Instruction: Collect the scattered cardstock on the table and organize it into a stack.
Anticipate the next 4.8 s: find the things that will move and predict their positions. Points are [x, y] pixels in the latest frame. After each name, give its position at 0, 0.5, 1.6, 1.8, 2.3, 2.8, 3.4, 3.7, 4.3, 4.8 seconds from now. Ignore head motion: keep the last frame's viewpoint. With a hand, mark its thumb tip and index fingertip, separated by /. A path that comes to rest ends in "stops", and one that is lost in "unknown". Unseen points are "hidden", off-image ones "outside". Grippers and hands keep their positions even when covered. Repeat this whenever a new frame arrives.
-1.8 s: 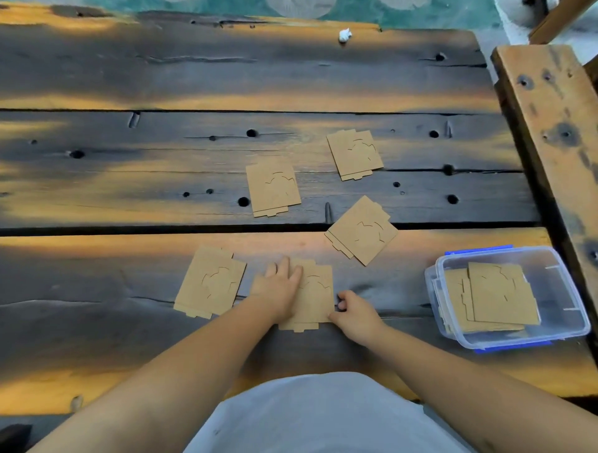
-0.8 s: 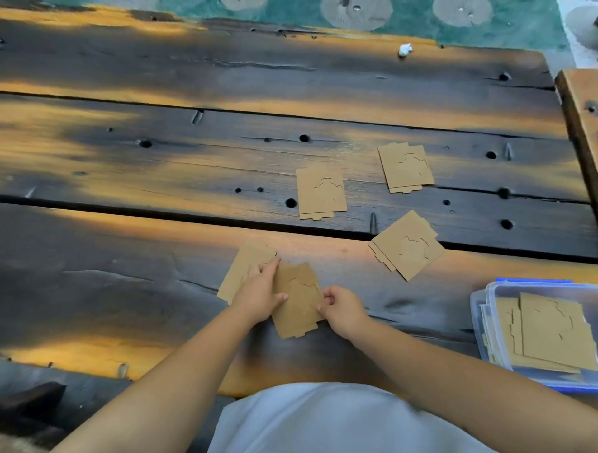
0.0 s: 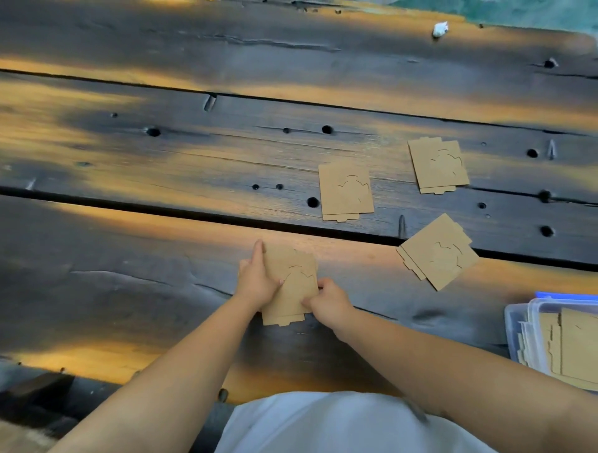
brown cardstock piece: [290, 290] [354, 305] [440, 263] [435, 270] [403, 272] [363, 220] [352, 212] [367, 227] [439, 228] [442, 187]
brown cardstock piece: [285, 257] [335, 278] hidden hidden hidden hidden hidden hidden hidden hidden
brown cardstock piece: [438, 252] [438, 252] [443, 230] [441, 234] hidden hidden hidden hidden hidden hidden
brown cardstock piece: [346, 191] [346, 191] [346, 191] [346, 191] [346, 191] [346, 191] [350, 177] [366, 187] hidden hidden
brown cardstock piece: [438, 165] [438, 165] [438, 165] [438, 165] [438, 165] [438, 165] [438, 165] [438, 165] [438, 165] [438, 148]
left hand: [283, 278]/[262, 241] [350, 292]/[330, 277] [433, 266]/[413, 236] [425, 274]/[413, 232] [388, 278]/[379, 226] [350, 226]/[330, 176] [339, 214]/[327, 165] [352, 229]/[343, 175] [416, 211]/[419, 198] [422, 173]/[422, 156]
right hand: [302, 299]/[309, 287] [369, 299]/[371, 298] [441, 265]/[463, 258] [438, 271]/[456, 267] [405, 272]/[423, 260] [366, 218]/[388, 202] [357, 210]/[379, 186] [370, 226]/[393, 194] [445, 228]/[456, 215] [450, 178]/[461, 166]

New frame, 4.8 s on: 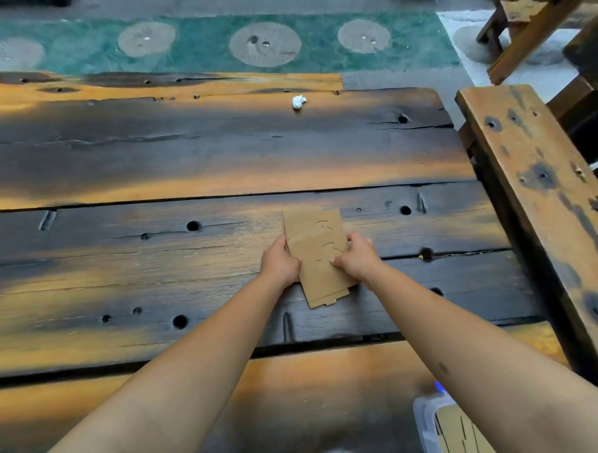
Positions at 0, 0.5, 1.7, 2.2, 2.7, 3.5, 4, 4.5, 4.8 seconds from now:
brown cardstock piece: [323, 269] [317, 280] outside outside outside outside outside outside outside
left hand: [298, 260]/[296, 239] [292, 271]/[294, 248] outside outside outside outside outside outside outside
right hand: [328, 259]/[340, 240] [323, 272]/[341, 248] outside outside outside/[276, 450] outside/[299, 444] outside outside outside

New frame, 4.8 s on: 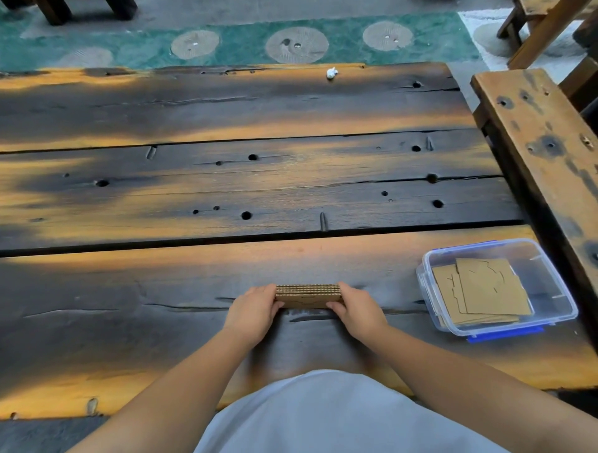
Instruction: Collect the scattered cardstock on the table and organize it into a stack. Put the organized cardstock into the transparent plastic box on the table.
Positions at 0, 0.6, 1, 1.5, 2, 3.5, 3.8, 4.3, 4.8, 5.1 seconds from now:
brown cardstock piece: [306, 296] [311, 297] [318, 308] [325, 305] [387, 301] [482, 287] [489, 287] [502, 293] stops
left hand: [281, 298]/[274, 296] [286, 301]/[281, 287] [294, 312]/[287, 309] [302, 305]/[295, 301] [363, 300]/[353, 297] [479, 296]/[455, 284] [485, 293]/[458, 273] [494, 272]/[461, 234] [444, 286]/[411, 234] [440, 279]/[410, 231]
right hand: [328, 301]/[340, 302] [331, 293]/[333, 277] [338, 306]/[341, 293] [347, 311]/[352, 301] [407, 305]/[412, 296] [504, 288]/[505, 274] [505, 284]/[510, 268] [502, 283]/[506, 247] [459, 287]/[460, 242] [461, 292]/[467, 243]

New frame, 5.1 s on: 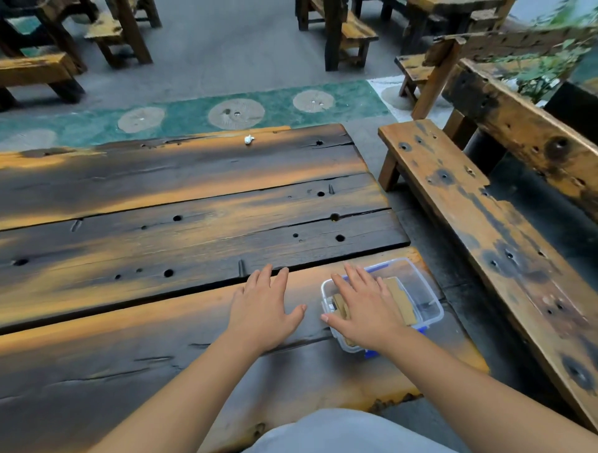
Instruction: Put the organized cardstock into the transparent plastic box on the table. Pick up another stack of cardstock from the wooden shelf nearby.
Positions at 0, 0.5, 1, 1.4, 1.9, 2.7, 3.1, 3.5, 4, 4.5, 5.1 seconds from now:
left hand: [304, 302]/[284, 266] [346, 323]/[342, 286] [530, 447]/[539, 382] outside unknown
right hand: [323, 311]/[334, 269] [362, 333]/[393, 297] outside outside unknown

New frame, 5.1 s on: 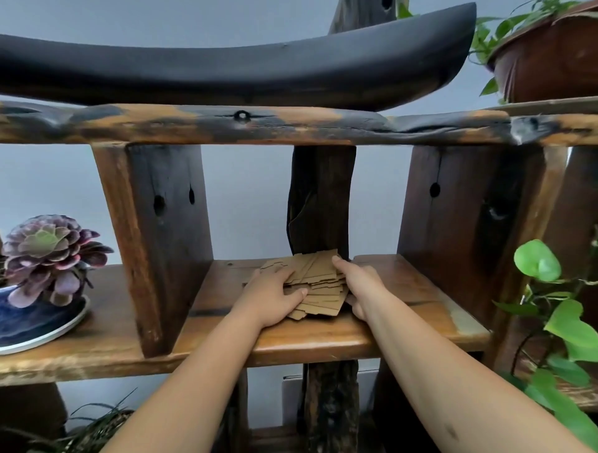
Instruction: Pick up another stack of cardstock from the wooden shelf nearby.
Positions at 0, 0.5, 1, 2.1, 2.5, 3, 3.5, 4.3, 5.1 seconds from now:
stack of brown cardstock: [311, 283] [313, 284] [303, 279] [297, 250] [300, 245] [323, 274] [321, 275] [318, 276] [307, 366]
left hand: [305, 287]/[295, 266] [303, 290]/[312, 272] [300, 277]/[304, 279] [287, 263]/[263, 250] [288, 260]/[259, 240] [318, 287]/[297, 246] [310, 274]/[286, 247] [306, 285]/[284, 252] [287, 384]/[263, 352]
right hand: [330, 260]/[337, 269] [316, 255]/[331, 264] [301, 279]/[318, 265] [297, 274]/[329, 246] [330, 222]/[375, 172] [324, 292]/[353, 241] [326, 288]/[350, 245] [330, 283]/[347, 252] [340, 372]/[344, 337]

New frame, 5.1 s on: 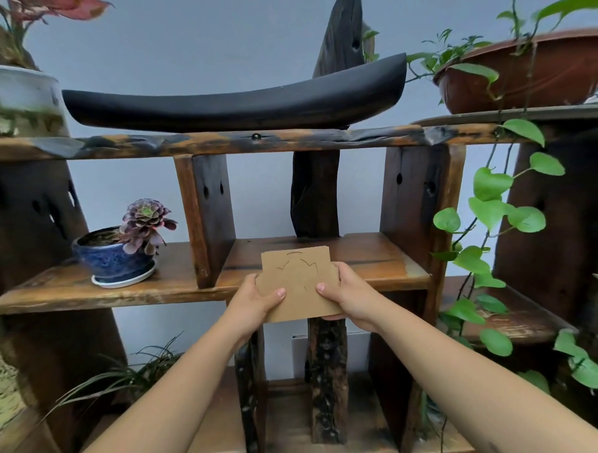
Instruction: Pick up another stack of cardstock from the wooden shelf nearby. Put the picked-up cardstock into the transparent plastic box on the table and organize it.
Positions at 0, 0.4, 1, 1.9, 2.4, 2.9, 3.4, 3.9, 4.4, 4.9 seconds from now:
stack of brown cardstock: [298, 284] [304, 315] [307, 373] outside hidden hidden hidden hidden hidden hidden
left hand: [285, 288]/[272, 275] [289, 320]/[276, 301] [287, 385]/[281, 367] outside unknown
right hand: [316, 282]/[320, 267] [324, 315]/[329, 297] [326, 376]/[330, 352] outside unknown

